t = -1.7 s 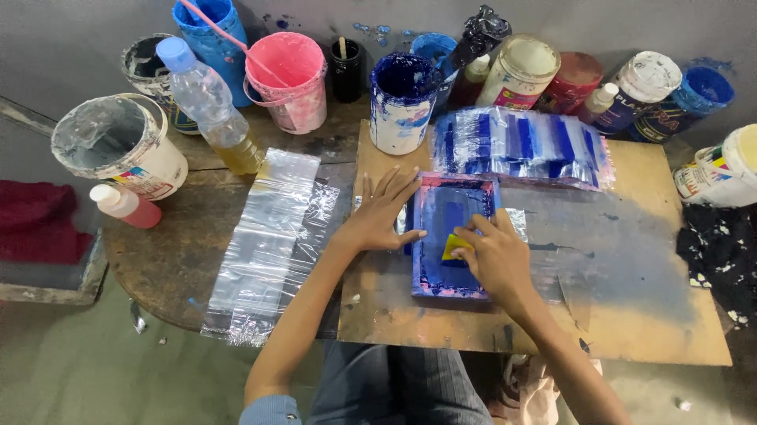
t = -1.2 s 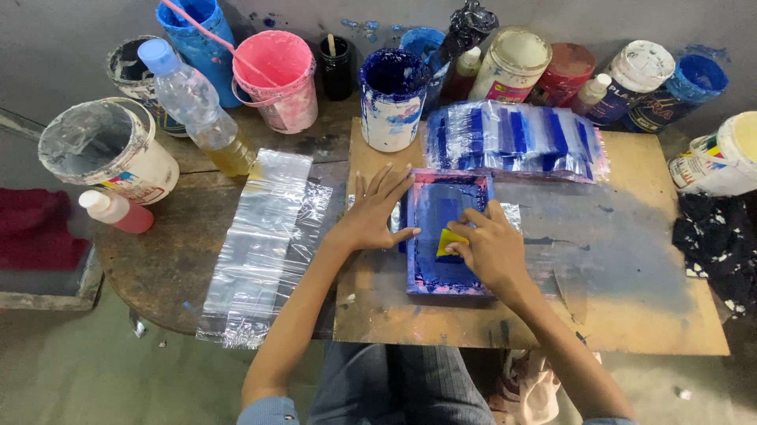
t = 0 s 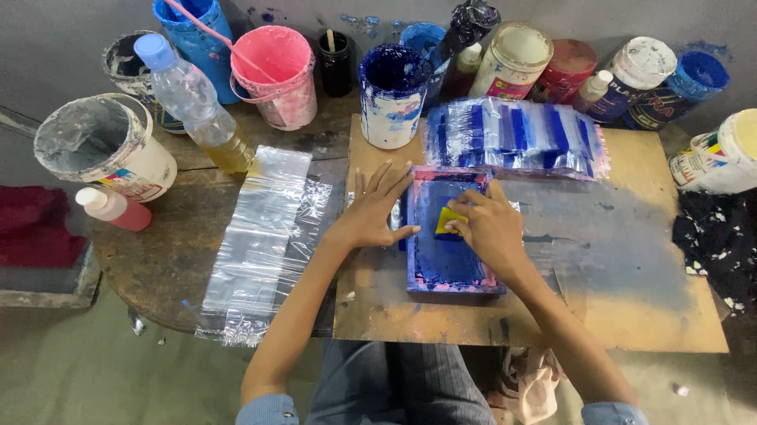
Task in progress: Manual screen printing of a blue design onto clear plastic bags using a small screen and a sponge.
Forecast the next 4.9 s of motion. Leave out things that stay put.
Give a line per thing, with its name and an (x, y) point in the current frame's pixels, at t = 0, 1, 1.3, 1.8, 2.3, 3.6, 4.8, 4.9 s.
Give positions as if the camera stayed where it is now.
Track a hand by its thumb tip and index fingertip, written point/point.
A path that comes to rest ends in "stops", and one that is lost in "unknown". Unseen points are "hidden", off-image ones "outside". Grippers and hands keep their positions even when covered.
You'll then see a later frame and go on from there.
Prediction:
yellow sponge squeegee: (451, 222) (450, 193) (451, 188) (449, 188) (449, 189) (454, 170) (484, 185) (484, 186)
right hand: (450, 224)/(451, 205) (447, 193)/(451, 177) (447, 188)/(450, 172) (447, 187)/(450, 171) (446, 188)/(450, 172) (451, 174)/(452, 158) (491, 181)/(496, 168) (489, 181)/(496, 169)

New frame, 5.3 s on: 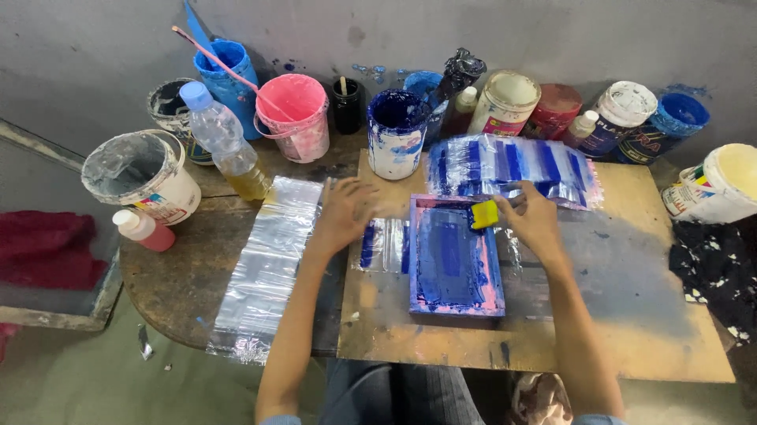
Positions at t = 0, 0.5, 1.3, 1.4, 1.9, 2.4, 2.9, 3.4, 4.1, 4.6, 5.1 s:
left hand: (376, 215)/(377, 192) (355, 222)/(356, 216) (356, 227)/(357, 218) (356, 227)/(358, 219) (358, 223)/(357, 216) (356, 227)/(356, 200) (356, 229)/(352, 202) (354, 234)/(351, 206) stops
right hand: (496, 199)/(508, 192) (511, 219)/(515, 199) (488, 242)/(480, 211) (488, 241)/(481, 211) (486, 241)/(481, 212) (487, 243)/(483, 212) (487, 244)/(484, 216) (490, 245)/(487, 217) stops

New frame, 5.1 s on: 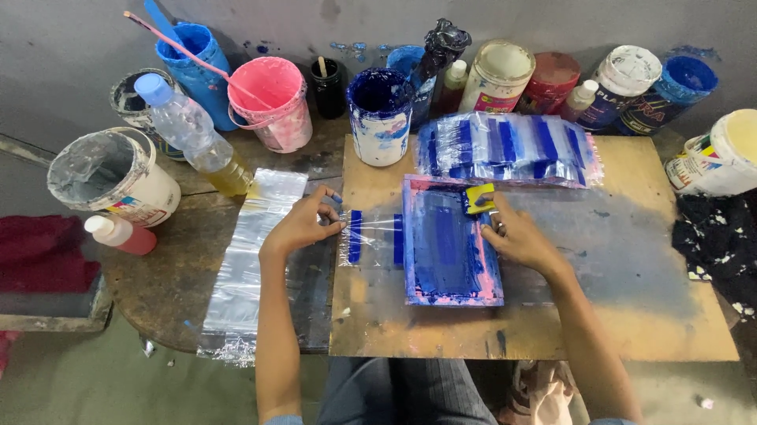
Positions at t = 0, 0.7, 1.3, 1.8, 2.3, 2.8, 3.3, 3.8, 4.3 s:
yellow sponge squeegee: (479, 198) (478, 197) (479, 198) (479, 199) (479, 200) (548, 177) (533, 182) (497, 198) (493, 200)
blue and pink printing screen frame: (452, 240) (451, 239) (451, 239) (452, 240) (453, 243) (511, 219) (500, 228) (469, 245) (465, 245)
clear plastic bag with blue stripes: (381, 238) (380, 238) (380, 239) (381, 239) (381, 240) (409, 241) (395, 238) (386, 236) (384, 236)
left hand: (339, 229)/(338, 202) (339, 229)/(338, 202) (338, 229)/(337, 202) (337, 228)/(337, 202) (336, 229)/(335, 202) (335, 232)/(328, 200) (324, 220)/(322, 197) (325, 208)/(318, 193) (319, 204)/(310, 187)
right hand: (488, 227)/(486, 201) (487, 227)/(484, 199) (487, 227)/(485, 202) (489, 229)/(485, 202) (489, 230)/(484, 201) (555, 214)/(549, 179) (537, 216)/(538, 187) (500, 230)/(498, 202) (498, 231)/(496, 202)

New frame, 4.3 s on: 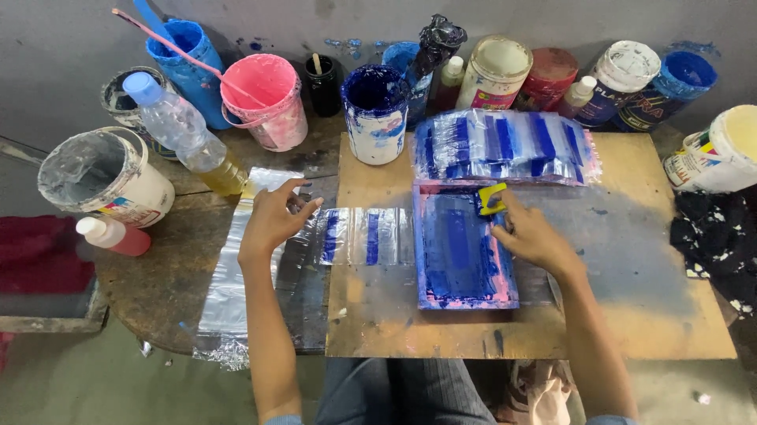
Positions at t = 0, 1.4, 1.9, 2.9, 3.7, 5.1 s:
black floral cloth rag: (716, 244) (716, 244) (729, 246) (697, 251) (702, 251) (698, 245)
left hand: (317, 204)/(307, 186) (349, 192)/(332, 202) (351, 193)/(353, 185) (611, 188)/(619, 160) (614, 181)/(610, 186) (615, 177)/(614, 171)
right hand: (497, 230)/(495, 201) (542, 186)/(549, 173) (690, 226)/(737, 215) (622, 167)/(616, 169) (641, 160)/(631, 163) (644, 167)/(622, 180)

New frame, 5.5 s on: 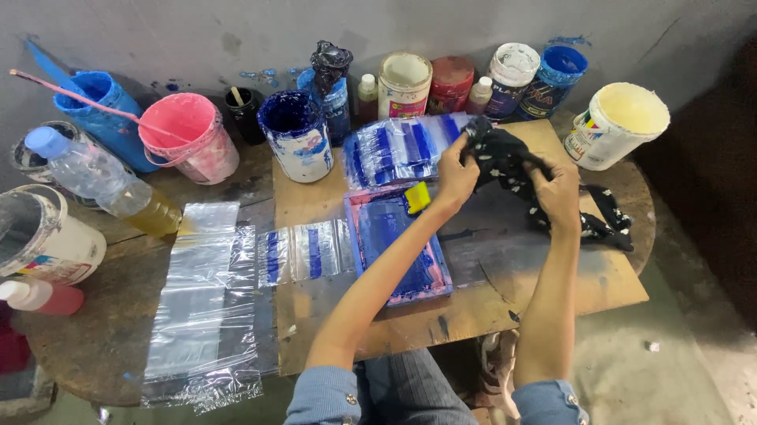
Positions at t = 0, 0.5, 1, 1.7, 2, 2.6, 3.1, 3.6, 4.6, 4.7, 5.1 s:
yellow sponge squeegee: (418, 197) (418, 197) (418, 197) (418, 197) (418, 197) (418, 197) (414, 207) (416, 203) (396, 202) (391, 203) (388, 205)
black floral cloth rag: (532, 177) (528, 182) (530, 177) (602, 210) (595, 206) stops
left hand: (470, 152)/(474, 129) (508, 179)/(521, 167) (515, 176)/(511, 175) (359, 201)/(354, 202) (307, 203)/(322, 178) (389, 304)/(352, 253) (394, 308)/(355, 256) (396, 307)/(350, 256) stops
right hand: (526, 162)/(520, 163) (530, 155)/(524, 147) (558, 138)/(553, 143) (590, 199)/(611, 185) (548, 161)/(561, 171) (426, 193)/(425, 174) (408, 196)/(400, 196) (419, 190)/(426, 172) (400, 195)/(391, 186) (395, 195)/(386, 186) (393, 201)/(380, 195)

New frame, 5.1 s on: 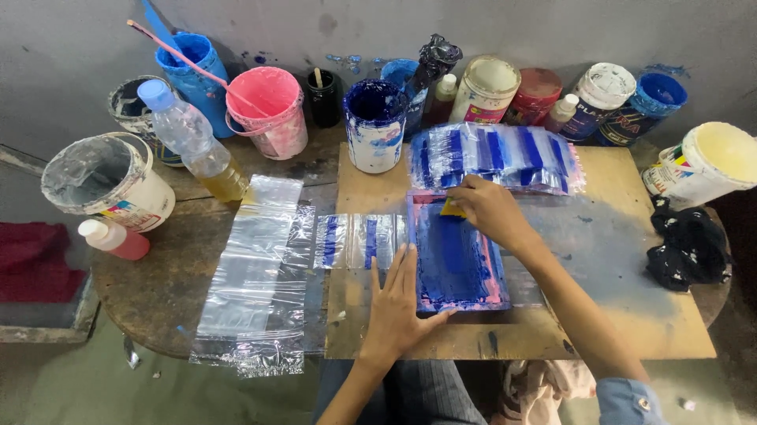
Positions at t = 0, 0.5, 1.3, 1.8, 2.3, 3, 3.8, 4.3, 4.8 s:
yellow sponge squeegee: (453, 208) (451, 205) (448, 211) (445, 217) (445, 220) (447, 236) (451, 254) (451, 265) (452, 268)
left hand: (453, 311)/(412, 250) (454, 311)/(413, 250) (454, 312)/(413, 251) (453, 312)/(411, 250) (455, 311)/(412, 250) (456, 312)/(417, 252) (456, 313)/(417, 252) (454, 312)/(417, 251) (462, 313)/(427, 233)
right hand: (463, 205)/(450, 196) (461, 201)/(448, 191) (464, 215)/(451, 210) (461, 222)/(448, 208) (464, 227)/(450, 213) (465, 235)/(452, 235) (472, 259)/(455, 251) (470, 274)/(454, 266) (472, 276)/(455, 265)

